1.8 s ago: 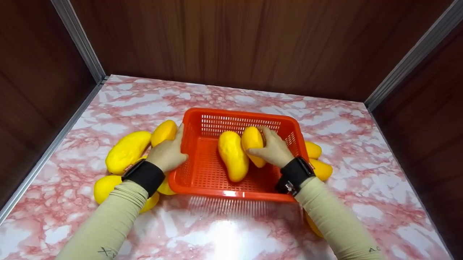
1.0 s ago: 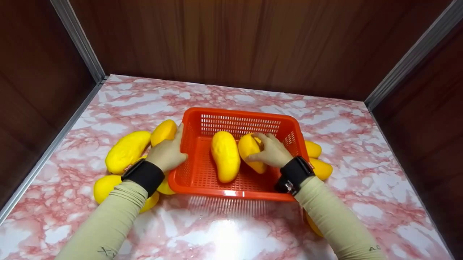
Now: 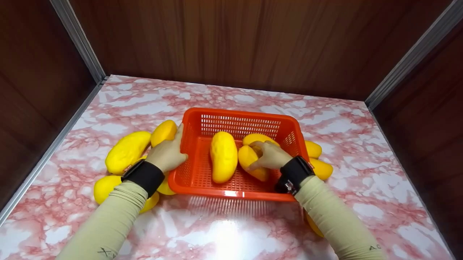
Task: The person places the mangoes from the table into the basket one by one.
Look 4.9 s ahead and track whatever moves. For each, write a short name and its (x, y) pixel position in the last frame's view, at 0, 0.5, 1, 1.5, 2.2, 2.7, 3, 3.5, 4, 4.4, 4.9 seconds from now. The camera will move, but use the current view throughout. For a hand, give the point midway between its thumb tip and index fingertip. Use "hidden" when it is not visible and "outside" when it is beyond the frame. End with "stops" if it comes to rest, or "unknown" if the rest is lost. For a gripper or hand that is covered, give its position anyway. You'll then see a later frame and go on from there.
right hand: (251, 154) (251, 156) (252, 153) (255, 143) (279, 120) (308, 118) (314, 128) (307, 138) (303, 141) stops

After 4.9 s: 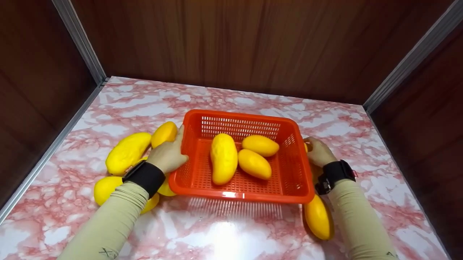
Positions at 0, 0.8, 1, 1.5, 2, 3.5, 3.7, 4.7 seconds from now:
small yellow mango: (308, 147) (311, 137) (317, 131) (325, 120) (320, 107) (267, 137) (265, 142) (263, 149)
right hand: (303, 144) (315, 135) (320, 127) (329, 113) (323, 97) (268, 129) (267, 133) (264, 141)

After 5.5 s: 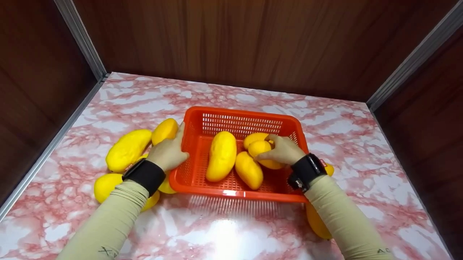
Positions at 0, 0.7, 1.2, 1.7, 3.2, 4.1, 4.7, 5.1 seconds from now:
small yellow mango: (265, 154) (265, 157) (264, 160) (264, 162) stops
right hand: (264, 145) (265, 148) (264, 152) (262, 155) (262, 158) (273, 143) (290, 131) (306, 133)

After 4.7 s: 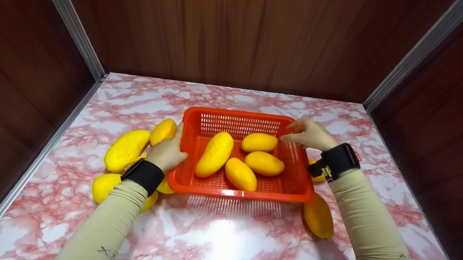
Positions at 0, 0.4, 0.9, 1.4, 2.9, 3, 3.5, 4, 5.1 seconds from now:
small yellow mango: (316, 170) (316, 170) (316, 170) (319, 172) (314, 162) (312, 157) (318, 134) (314, 123) (295, 120)
right hand: (287, 132) (303, 133) (309, 150) (306, 162) (309, 155) (311, 151) (320, 126) (318, 114) (299, 111)

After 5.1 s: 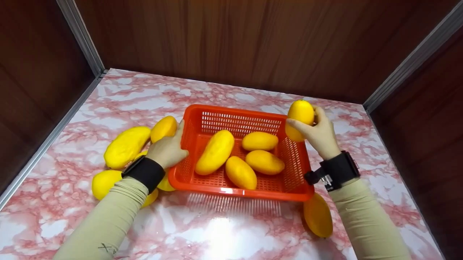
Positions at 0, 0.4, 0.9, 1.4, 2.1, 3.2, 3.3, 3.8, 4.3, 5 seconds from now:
small yellow mango: (300, 119) (287, 123) (277, 128) (272, 135) (267, 142) (265, 149) (265, 149) (266, 154) (267, 157) (268, 164)
right hand: (301, 111) (287, 114) (276, 121) (274, 129) (268, 138) (265, 143) (265, 144) (265, 147) (266, 149) (265, 154)

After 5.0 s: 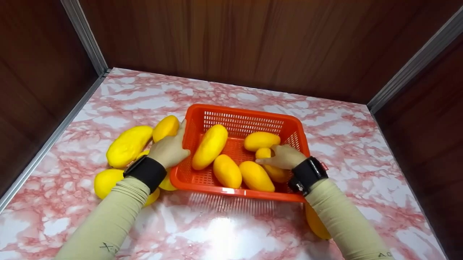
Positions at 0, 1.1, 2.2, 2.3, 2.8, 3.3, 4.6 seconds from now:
right hand: (267, 154) (269, 155) (299, 145) (300, 149) (311, 163) (315, 181) (308, 203)

